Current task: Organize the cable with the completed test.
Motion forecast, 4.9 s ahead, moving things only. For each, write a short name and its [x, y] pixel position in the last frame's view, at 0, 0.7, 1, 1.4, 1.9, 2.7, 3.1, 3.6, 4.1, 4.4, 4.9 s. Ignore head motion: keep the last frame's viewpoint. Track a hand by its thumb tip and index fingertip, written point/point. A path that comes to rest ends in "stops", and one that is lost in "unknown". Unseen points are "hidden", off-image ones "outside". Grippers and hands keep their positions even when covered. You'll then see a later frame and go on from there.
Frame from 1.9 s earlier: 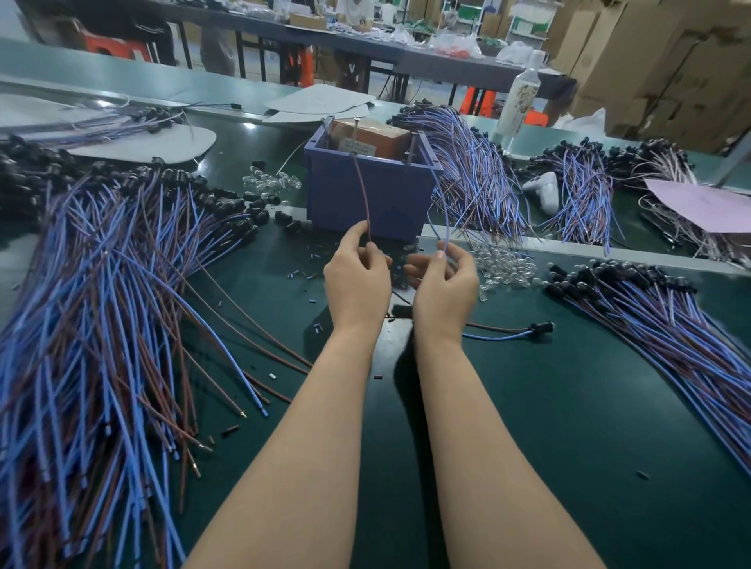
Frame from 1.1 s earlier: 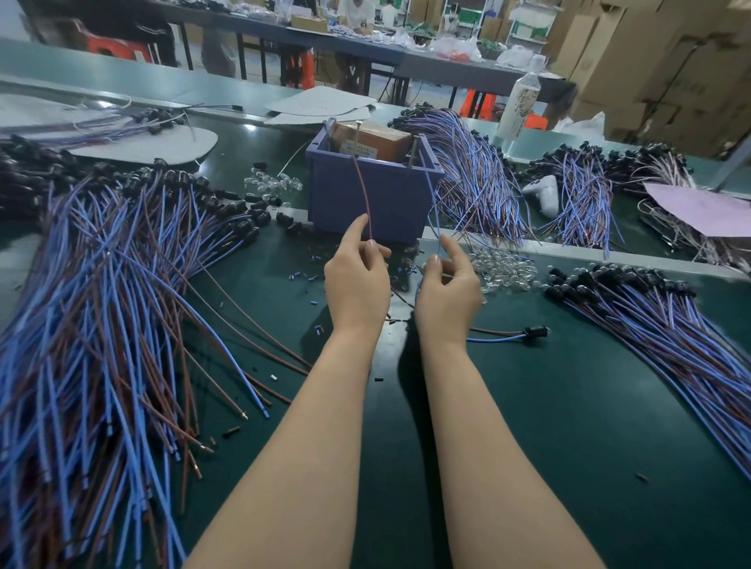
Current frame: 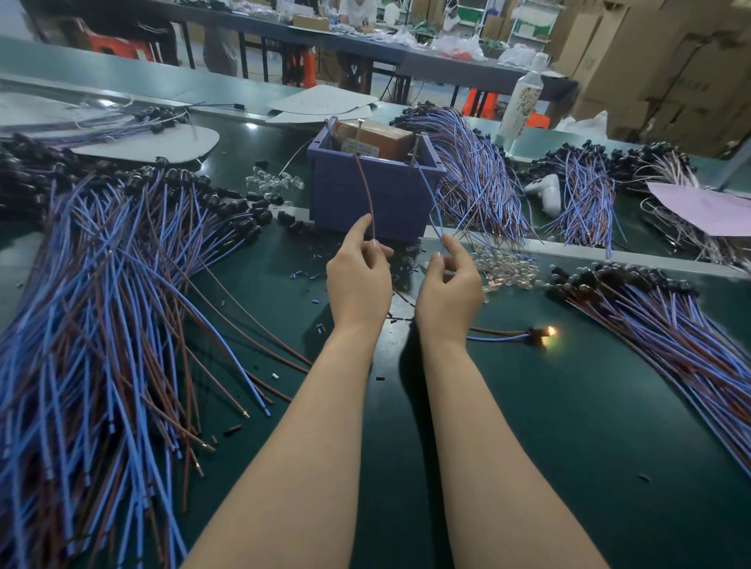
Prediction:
blue and brown cable with black socket: [474, 337] [462, 263] [598, 212] outside outside hidden hidden hidden hidden hidden hidden
blue and brown cable with black socket: hidden hidden hidden hidden hidden hidden hidden hidden [319, 207] [453, 235] [496, 259]
left hand: [370, 239]/[367, 210] [463, 214]/[480, 211] [606, 206]/[621, 204] [662, 266]/[699, 290] [679, 330]/[673, 329] [358, 210]/[369, 193] [167, 208]/[167, 189] [154, 213]/[149, 192] [297, 202]/[309, 221] [436, 233]/[433, 259] [441, 264]/[445, 270]
right hand: [438, 251]/[444, 231] [475, 239]/[472, 222] [587, 212]/[586, 216] outside [743, 366]/[727, 356] [400, 254]/[390, 240] [211, 251]/[197, 236] [211, 242]/[227, 246] [351, 189]/[344, 190] [491, 221]/[480, 221] [468, 249]/[463, 258]

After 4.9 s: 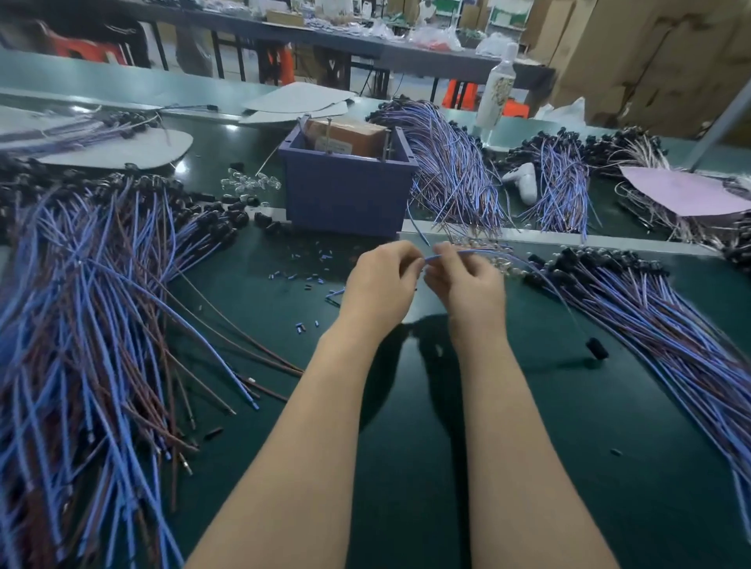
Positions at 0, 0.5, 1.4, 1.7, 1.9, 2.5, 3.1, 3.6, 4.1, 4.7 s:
blue and brown cable with black socket: [469, 251] [519, 257] [521, 295] [488, 313] [409, 276] [460, 334] [455, 338] [455, 338] [453, 339] [447, 342]
small clear bulb: hidden hidden hidden [657, 410] [587, 373] [558, 353] [551, 360] [551, 359] [540, 357] [538, 359]
left hand: [416, 259]/[421, 264] [398, 256]/[402, 264] [420, 251]/[427, 250] [395, 234]/[405, 238] [324, 223]/[337, 222] [378, 250]/[387, 258] [355, 244]/[357, 238] [355, 252]/[361, 240] [347, 240]/[342, 230] [350, 238]/[339, 219]
right hand: [442, 242]/[438, 251] [454, 245]/[452, 250] [432, 238]/[432, 241] [400, 243]/[388, 246] [418, 238]/[413, 242] [405, 258]/[397, 265] [408, 265]/[402, 243] [409, 267]/[402, 246] [406, 256]/[405, 231] [401, 263]/[400, 235]

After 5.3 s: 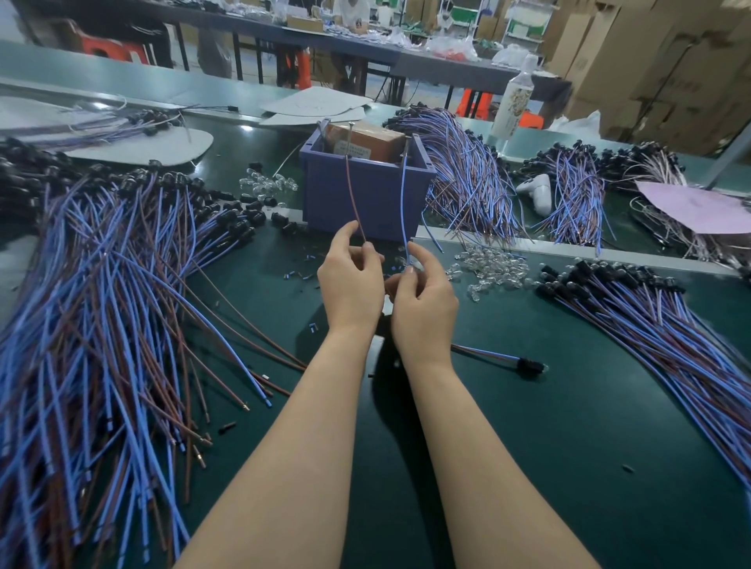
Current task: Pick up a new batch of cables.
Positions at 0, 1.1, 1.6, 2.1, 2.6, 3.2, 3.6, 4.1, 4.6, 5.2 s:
left hand: [366, 239]/[356, 216] [365, 236]/[356, 213] [369, 236]/[361, 215] [370, 237]/[363, 215] [375, 235]/[371, 212] [369, 233]/[353, 209] [372, 236]/[364, 217] stops

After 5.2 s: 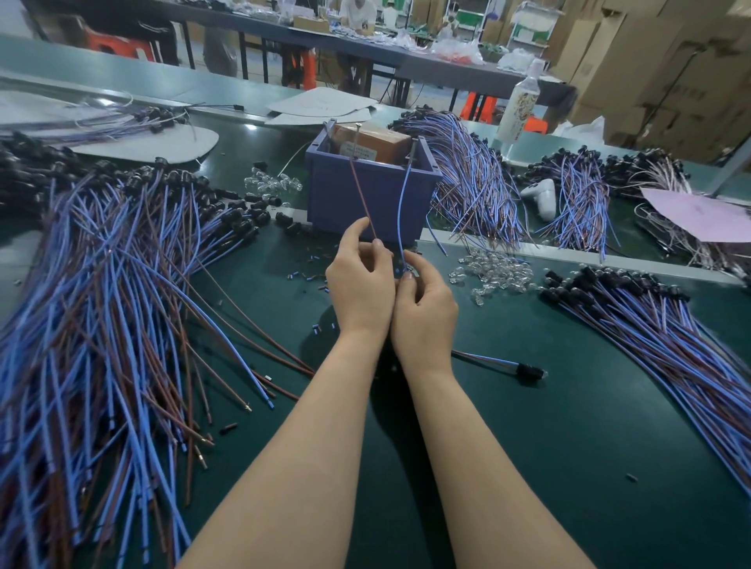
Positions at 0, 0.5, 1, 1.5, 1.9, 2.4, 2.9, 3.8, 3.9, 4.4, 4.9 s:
blue and brown cable with black socket: [458, 353] [458, 353] [458, 351] [458, 350] [459, 351] [458, 351] [457, 351] [322, 312] [324, 311] [294, 308] [288, 307]
small clear bulb: [546, 375] [546, 375] [547, 374] [545, 374] [546, 374] [545, 374] [543, 375] [463, 358] [464, 346] [428, 282] [431, 277]
left hand: [376, 238]/[368, 216] [378, 239]/[370, 218] [378, 239]/[368, 216] [379, 239]/[373, 216] [379, 239]/[375, 216] [376, 237]/[368, 216] [378, 239]/[376, 223] [461, 356]/[452, 325] [461, 349]/[459, 334] [423, 287]/[436, 286] [426, 283]/[429, 287]
right hand: [409, 274]/[402, 249] [410, 274]/[403, 250] [410, 273]/[403, 249] [409, 274]/[400, 249] [408, 275]/[398, 251] [407, 273]/[398, 250] [404, 273]/[393, 250] [474, 319]/[470, 331] [469, 317]/[465, 332] [430, 279]/[426, 287] [434, 269]/[434, 281]

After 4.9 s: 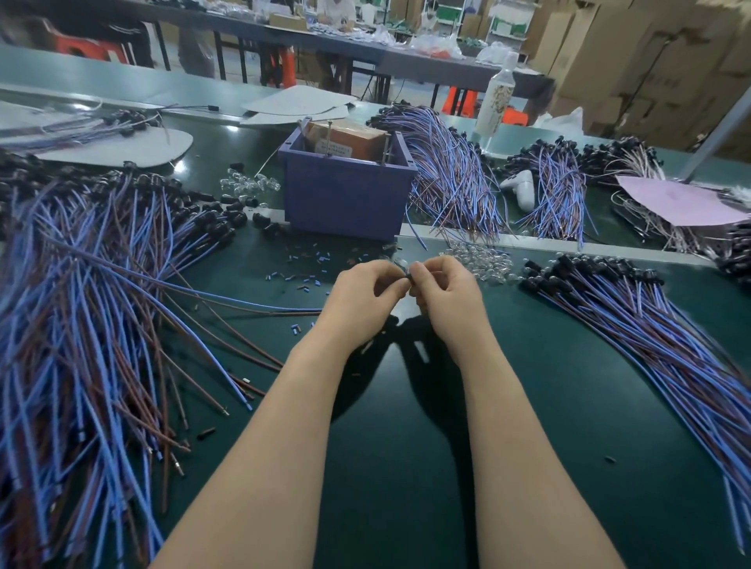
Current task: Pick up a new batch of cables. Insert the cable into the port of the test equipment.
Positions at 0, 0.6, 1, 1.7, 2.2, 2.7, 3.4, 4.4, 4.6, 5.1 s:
blue and brown cable with black socket: [268, 309] [263, 311] [260, 310] [254, 316] [248, 301] [258, 258] [272, 272] [281, 292] [279, 291] [341, 313]
small clear bulb: hidden hidden hidden hidden [465, 273] [408, 249] [419, 263] [417, 278] [408, 276] hidden
left hand: [405, 278]/[409, 282] [407, 271]/[405, 280] [409, 273]/[411, 279] [376, 254]/[381, 242] [394, 265]/[399, 251] [382, 265]/[395, 252] [405, 264]/[406, 254] [411, 279]/[414, 278] [404, 278]/[409, 272] [379, 258]/[390, 303]
right hand: [413, 264]/[412, 276] [415, 260]/[415, 275] [417, 262]/[414, 275] [461, 276]/[461, 261] [461, 275]/[463, 265] [415, 246]/[410, 236] [424, 257]/[417, 261] [419, 276]/[416, 279] [410, 278]/[405, 278] [489, 262]/[489, 266]

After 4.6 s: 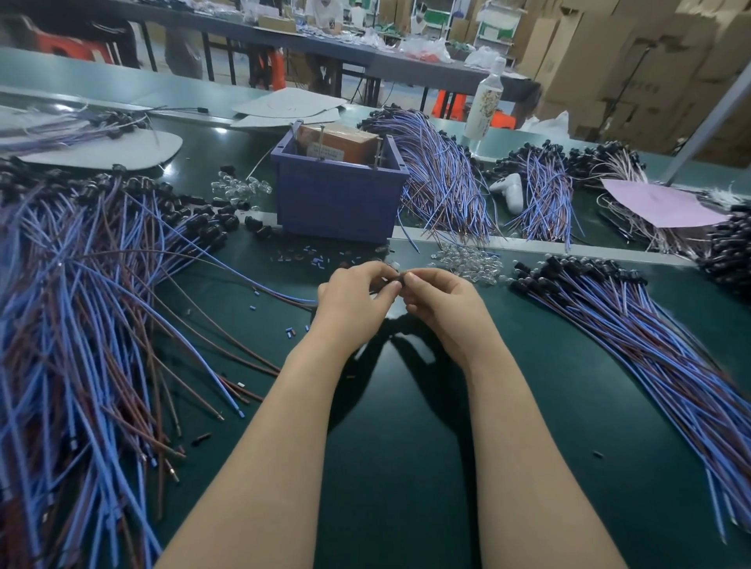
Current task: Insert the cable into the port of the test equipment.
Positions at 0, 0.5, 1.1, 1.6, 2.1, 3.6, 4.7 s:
blue and brown cable with black socket: [272, 293] [335, 315] [373, 248] [377, 274] [401, 306] [444, 343] [442, 340]
small clear bulb: [401, 277] hidden hidden [505, 332] [506, 338] [523, 356] [519, 355]
left hand: [397, 279]/[402, 274] [372, 260]/[384, 304] [350, 238]/[366, 232] [370, 249]/[378, 258] [346, 246]/[348, 238] [337, 247]/[351, 249] [340, 236]/[337, 216]
right hand: [402, 279]/[398, 279] [480, 264]/[480, 267] [496, 267]/[495, 279] [384, 268]/[372, 267] [423, 259]/[414, 266] [408, 268]/[401, 267] [394, 265]/[387, 262]

